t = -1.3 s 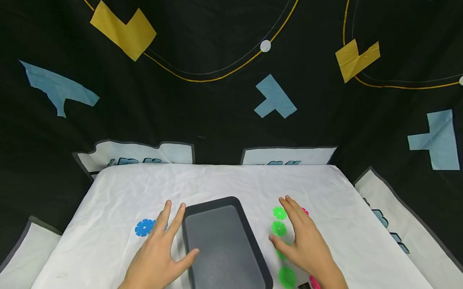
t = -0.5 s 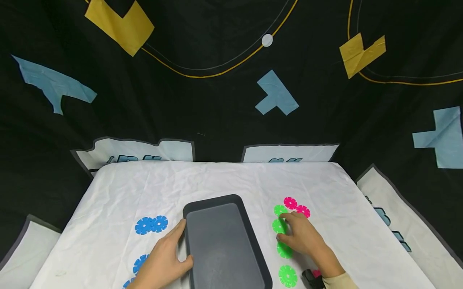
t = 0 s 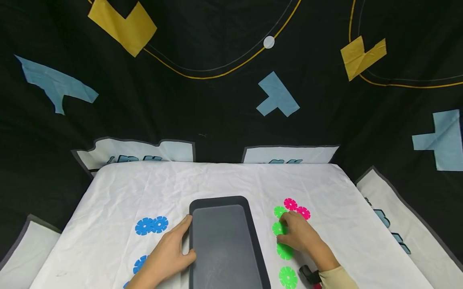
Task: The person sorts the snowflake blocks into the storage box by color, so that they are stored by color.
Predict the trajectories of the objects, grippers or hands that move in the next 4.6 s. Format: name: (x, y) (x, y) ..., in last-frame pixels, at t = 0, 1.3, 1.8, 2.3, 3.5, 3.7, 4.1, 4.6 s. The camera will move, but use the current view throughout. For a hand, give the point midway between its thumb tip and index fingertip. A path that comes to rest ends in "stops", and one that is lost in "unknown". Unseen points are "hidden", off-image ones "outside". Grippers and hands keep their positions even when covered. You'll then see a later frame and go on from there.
green snowflake block: (279, 229) (255, 221) (238, 214) (221, 215) (204, 219) stops
right hand: (272, 229) (249, 221) (232, 216) (216, 216) (204, 216) (211, 210) (231, 205) (261, 206)

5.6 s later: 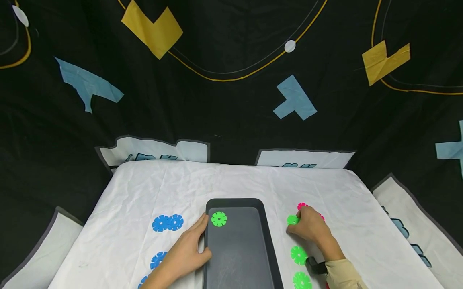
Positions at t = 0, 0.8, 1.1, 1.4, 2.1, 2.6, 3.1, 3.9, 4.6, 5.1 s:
green snowflake block: (294, 221) (285, 218) (281, 216) (274, 217) (248, 222) (227, 232) (218, 239) stops
right hand: (288, 223) (280, 218) (275, 217) (269, 217) (243, 222) (223, 233) (214, 238) (216, 239) (242, 224) (261, 224)

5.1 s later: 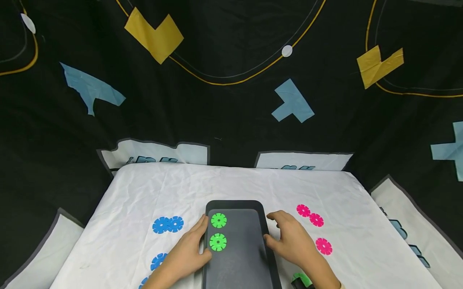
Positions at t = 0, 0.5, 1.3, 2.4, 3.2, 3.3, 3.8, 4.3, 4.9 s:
green snowflake block: (298, 256) (298, 256) (298, 256) (295, 255) (287, 241) (284, 240) (263, 242) (239, 250) (220, 255)
right hand: (260, 225) (277, 231) (293, 254) (288, 258) (283, 243) (279, 242) (259, 244) (236, 250) (219, 258)

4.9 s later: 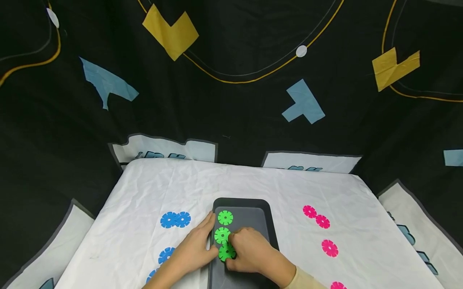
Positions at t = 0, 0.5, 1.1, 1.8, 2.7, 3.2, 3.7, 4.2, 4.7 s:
green snowflake block: (308, 282) (308, 282) (308, 282) (308, 282) (308, 283) (306, 283) (298, 283) (298, 285) (304, 274)
right hand: (226, 255) (222, 256) (240, 245) (281, 248) (298, 283) (295, 285) (294, 278) (286, 285) (296, 275)

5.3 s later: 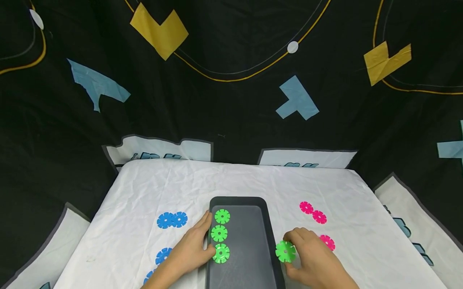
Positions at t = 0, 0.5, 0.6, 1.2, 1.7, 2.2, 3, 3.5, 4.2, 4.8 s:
green snowflake block: (286, 251) (266, 252) (264, 253) (249, 258) (243, 259) (227, 278) (220, 282) stops
right hand: (279, 253) (260, 253) (257, 254) (243, 258) (237, 259) (219, 277) (223, 273) (251, 252) (295, 235) (316, 238)

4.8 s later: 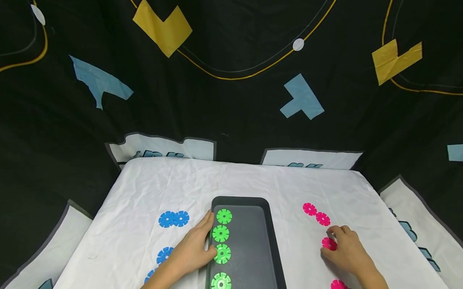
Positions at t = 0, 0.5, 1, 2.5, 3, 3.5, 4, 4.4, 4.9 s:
pink snowflake block: (329, 244) (329, 243) (329, 244) (301, 233) (286, 223) (267, 217) (247, 215) (238, 217) (233, 217)
right hand: (318, 241) (317, 242) (321, 245) (293, 233) (280, 224) (262, 219) (244, 216) (236, 218) (232, 218)

